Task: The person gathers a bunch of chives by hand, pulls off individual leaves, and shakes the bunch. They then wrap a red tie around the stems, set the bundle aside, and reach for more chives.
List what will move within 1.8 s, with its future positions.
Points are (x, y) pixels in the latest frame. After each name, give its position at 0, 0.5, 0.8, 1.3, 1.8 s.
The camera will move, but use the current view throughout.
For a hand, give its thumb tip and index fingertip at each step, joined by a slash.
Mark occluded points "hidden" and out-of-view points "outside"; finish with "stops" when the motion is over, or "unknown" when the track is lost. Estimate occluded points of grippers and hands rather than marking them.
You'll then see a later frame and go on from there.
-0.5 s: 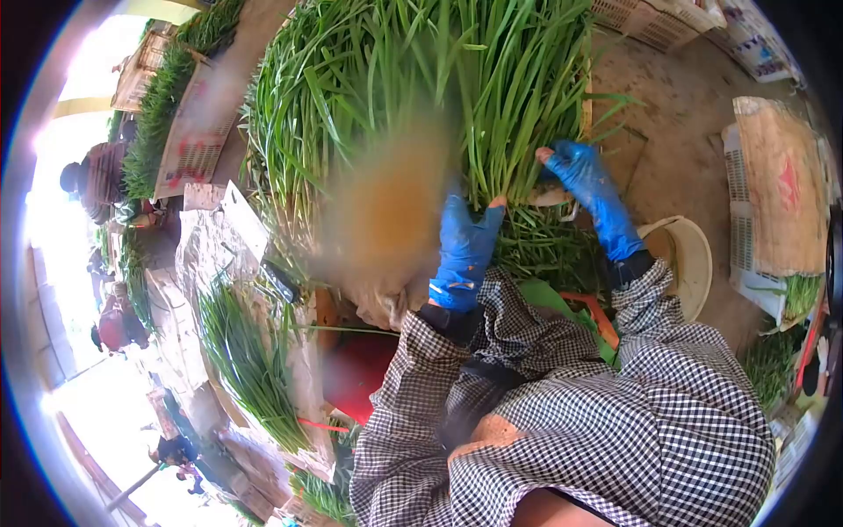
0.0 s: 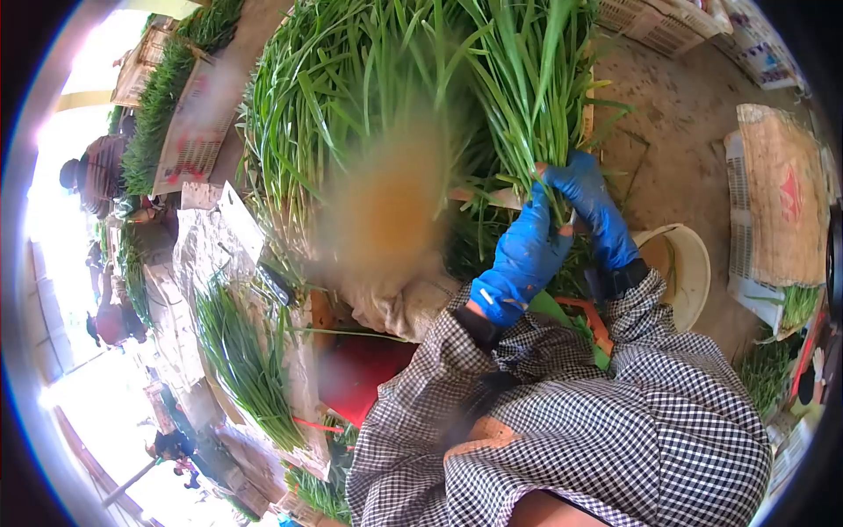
bunch of green chives: (537, 99) (527, 86) (527, 110) (526, 111) (499, 122)
left hand: (559, 225)/(541, 187) (553, 165)/(538, 156) (500, 170)/(497, 169) (502, 190)/(493, 175) (460, 203)/(451, 171)
right hand: (537, 168)/(539, 161) (522, 202)/(539, 181) (543, 194)/(558, 194) (523, 186)/(513, 185) (512, 189)/(502, 183)

